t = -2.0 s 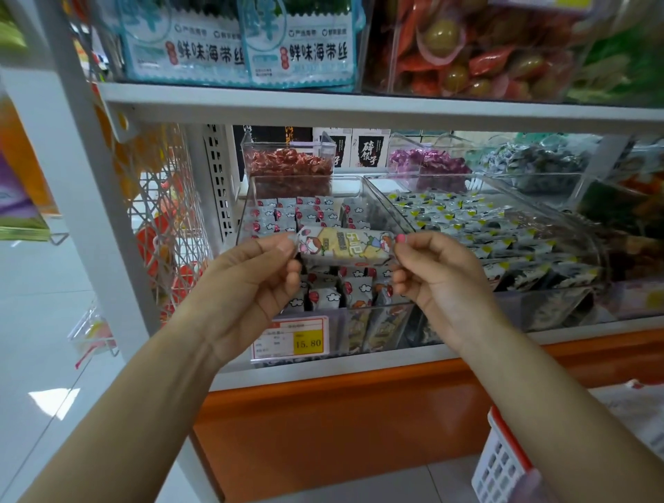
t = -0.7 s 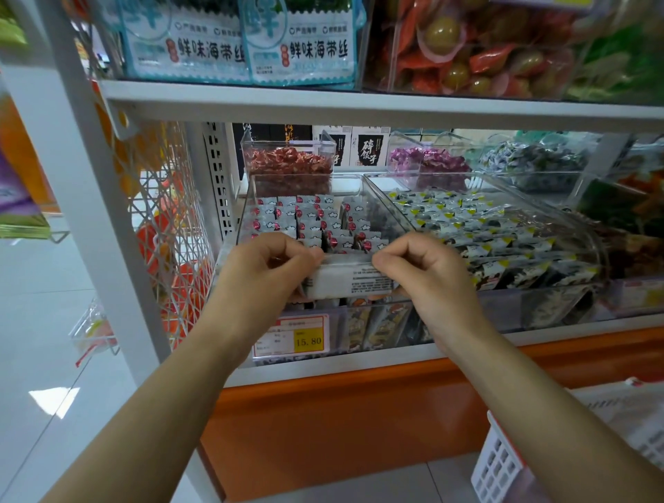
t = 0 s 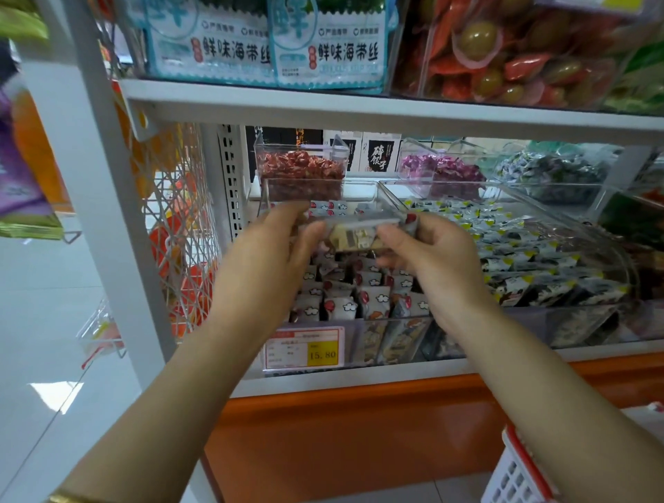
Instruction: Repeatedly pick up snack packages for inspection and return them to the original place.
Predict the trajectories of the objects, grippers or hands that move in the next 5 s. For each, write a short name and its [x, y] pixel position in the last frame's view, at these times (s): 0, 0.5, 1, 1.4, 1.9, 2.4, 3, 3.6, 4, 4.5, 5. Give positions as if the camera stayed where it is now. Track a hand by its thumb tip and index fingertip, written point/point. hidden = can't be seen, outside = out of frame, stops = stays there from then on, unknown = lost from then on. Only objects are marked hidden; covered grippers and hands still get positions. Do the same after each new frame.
small white and yellow snack packet: [358, 232] [312, 199] [300, 210] hidden hidden hidden hidden hidden hidden hidden hidden
small white and yellow snack packet: hidden hidden hidden [300, 218] [338, 198] [377, 257] [370, 257] [374, 272] [381, 287] [365, 296] [375, 293]
left hand: [320, 219]/[309, 197] [300, 250]/[267, 200] [301, 250]/[271, 202] [298, 249]/[270, 201] [288, 225]/[267, 191] [323, 245]/[336, 262] [314, 242]/[320, 264] [332, 260]/[337, 260] [354, 267]/[357, 257] [344, 262]/[326, 296] [347, 274]/[354, 261]
right hand: [381, 229]/[379, 223] [307, 187]/[317, 172] [306, 196]/[294, 203] [291, 212]/[293, 210] [369, 180]/[371, 182] [428, 245]/[421, 253] [418, 251]/[410, 254] [405, 264]/[410, 262] [403, 260]/[406, 276] [390, 265]/[391, 278] [406, 281]/[398, 289]

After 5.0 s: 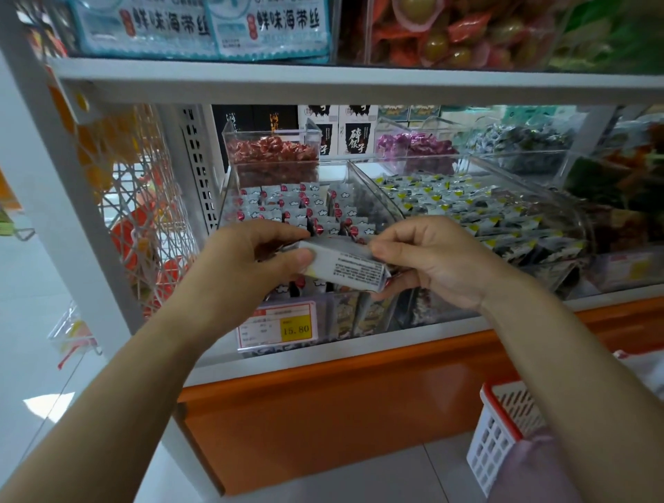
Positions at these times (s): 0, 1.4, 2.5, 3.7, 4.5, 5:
small white and yellow snack packet: [340, 264] [274, 206] hidden hidden hidden hidden
small white and yellow snack packet: hidden hidden [322, 203] [347, 235] [356, 259] [345, 270]
left hand: [310, 248]/[317, 235] [276, 235]/[254, 194] [275, 216]/[255, 179] [300, 225]/[313, 217] [326, 247]/[322, 249] [313, 246]/[308, 272]
right hand: [370, 251]/[363, 260] [266, 192]/[265, 200] [357, 169]/[357, 173] [385, 235]/[389, 224] [379, 228]/[374, 239] [371, 234]/[366, 239]

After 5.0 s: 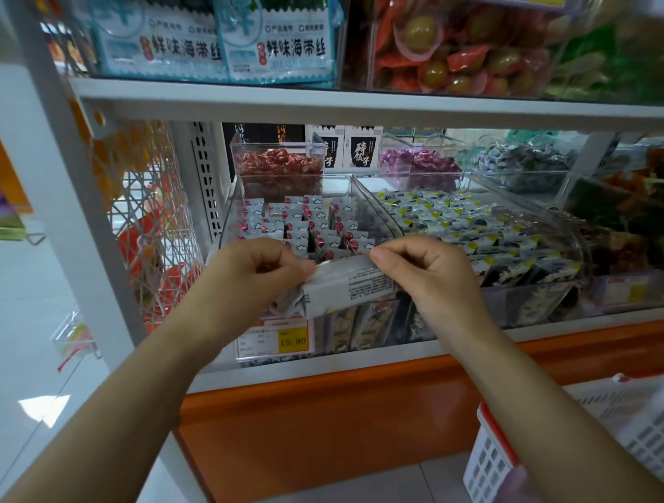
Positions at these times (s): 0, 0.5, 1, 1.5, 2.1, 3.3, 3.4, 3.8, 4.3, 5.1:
small white and yellow snack packet: [342, 284] [345, 269] [343, 213] [343, 180] [288, 172] hidden hidden hidden hidden hidden
small white and yellow snack packet: [309, 297] [309, 297] [309, 297] [309, 297] [309, 297] [309, 297] [307, 296] [319, 261] [331, 253] [328, 262]
left hand: [312, 260]/[306, 285] [321, 269]/[321, 248] [295, 216]/[279, 191] [324, 210]/[295, 221] [317, 221]/[277, 210] [288, 280]/[284, 241] [286, 283]/[284, 241] [279, 257]/[278, 236] [264, 242]/[284, 271] [267, 239]/[267, 261]
right hand: [369, 250]/[364, 256] [381, 244]/[370, 265] [367, 212]/[367, 207] [350, 168]/[366, 171] [291, 156]/[302, 150] [307, 279]/[303, 274] [298, 291]/[304, 288] [339, 219]/[331, 227] [387, 242]/[380, 249] [380, 261]/[371, 256]

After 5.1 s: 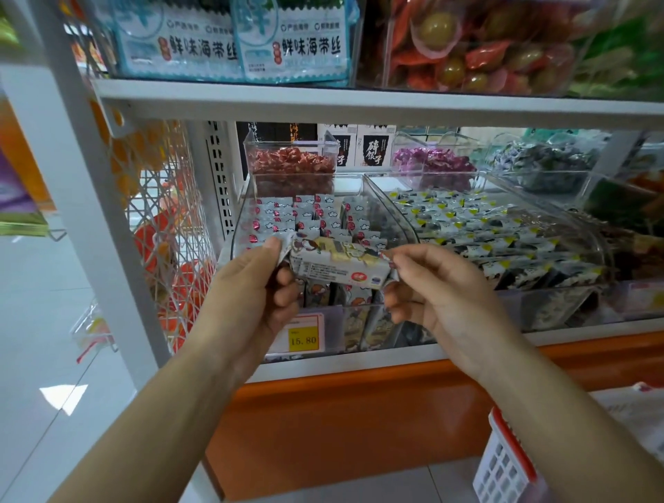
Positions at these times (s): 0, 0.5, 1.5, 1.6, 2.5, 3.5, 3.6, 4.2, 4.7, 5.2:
small white and yellow snack packet: [339, 261] [359, 261] [362, 295] [362, 297] [362, 291] [330, 278] [323, 291] [320, 296] stops
small white and yellow snack packet: hidden hidden hidden hidden hidden hidden hidden [320, 264] [368, 237] [361, 238]
left hand: [280, 238]/[279, 260] [317, 259]/[308, 242] [354, 289]/[333, 284] [342, 283]/[323, 293] [349, 302]/[347, 274] [274, 271]/[291, 249] [273, 275]/[288, 253] [278, 266]/[291, 246] [320, 245]/[319, 215] [311, 236]/[320, 241]
right hand: [392, 262]/[383, 256] [403, 250]/[401, 254] [383, 264]/[381, 280] [381, 267]/[379, 278] [384, 262]/[384, 286] [307, 286]/[314, 247] [304, 290]/[308, 267] [315, 241]/[320, 248] [419, 217]/[409, 223] [414, 234]/[407, 234]

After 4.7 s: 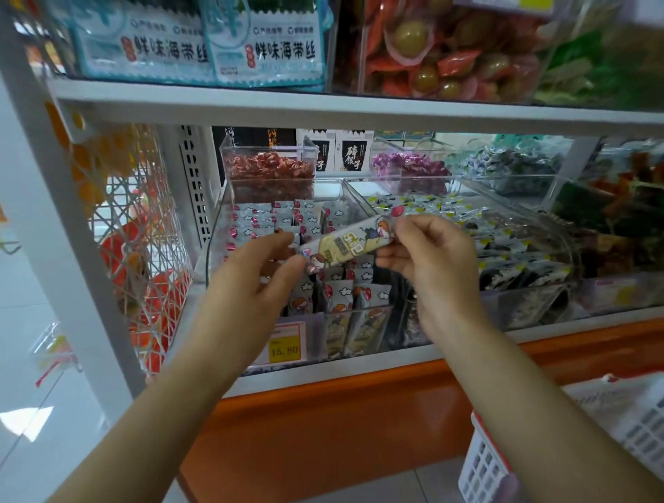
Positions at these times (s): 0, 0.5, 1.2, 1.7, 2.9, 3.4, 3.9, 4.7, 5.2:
small white and yellow snack packet: [348, 243] [342, 244] [348, 255] [348, 264] [340, 282] [358, 235] [312, 258] [297, 286] [297, 286]
left hand: [300, 252]/[298, 221] [290, 243]/[299, 248] [302, 257]/[317, 259] [311, 261]/[318, 232] [302, 273]/[313, 259] [293, 258]/[292, 237] [285, 293]/[284, 289] [268, 278]/[271, 252] [262, 272]/[267, 243]
right hand: [398, 222]/[388, 228] [393, 239]/[387, 239] [395, 233]/[390, 234] [374, 246]/[365, 238] [367, 263]/[357, 274] [382, 230]/[389, 208] [295, 247]/[310, 225] [303, 256]/[277, 264] [284, 263]/[288, 257]

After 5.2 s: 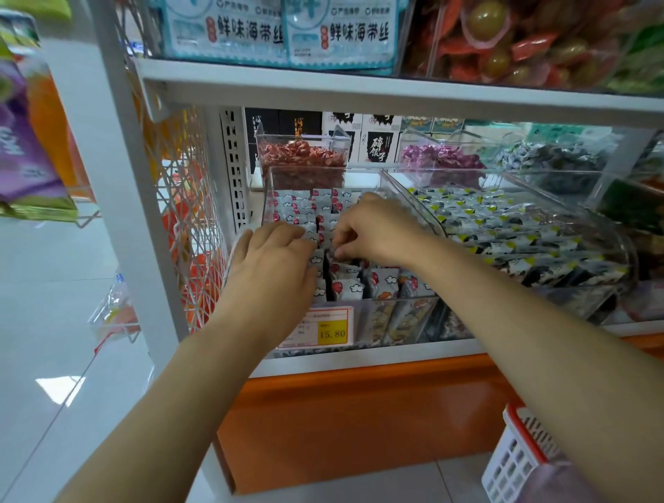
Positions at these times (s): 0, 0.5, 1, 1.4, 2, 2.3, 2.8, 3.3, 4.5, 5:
small white and yellow snack packet: [342, 259] [379, 222] [383, 238] [393, 230] [387, 238] [395, 254] [390, 272] [389, 266] [358, 236] [339, 255]
left hand: [312, 257]/[315, 228] [344, 230]/[336, 200] [338, 236]/[339, 224] [337, 230]/[344, 214] [354, 237]/[360, 227] [364, 255]/[371, 221] [358, 246]/[364, 262] [374, 262]/[367, 253] [341, 260]/[330, 250] [316, 248]/[311, 223]
right hand: [328, 249]/[331, 244] [431, 198]/[426, 202] [434, 220]/[424, 233] [441, 213]/[424, 230] [427, 230]/[416, 226] [414, 237]/[413, 239] [407, 241]/[406, 259] [406, 238]/[402, 254] [343, 233]/[354, 210] [343, 224]/[327, 230]

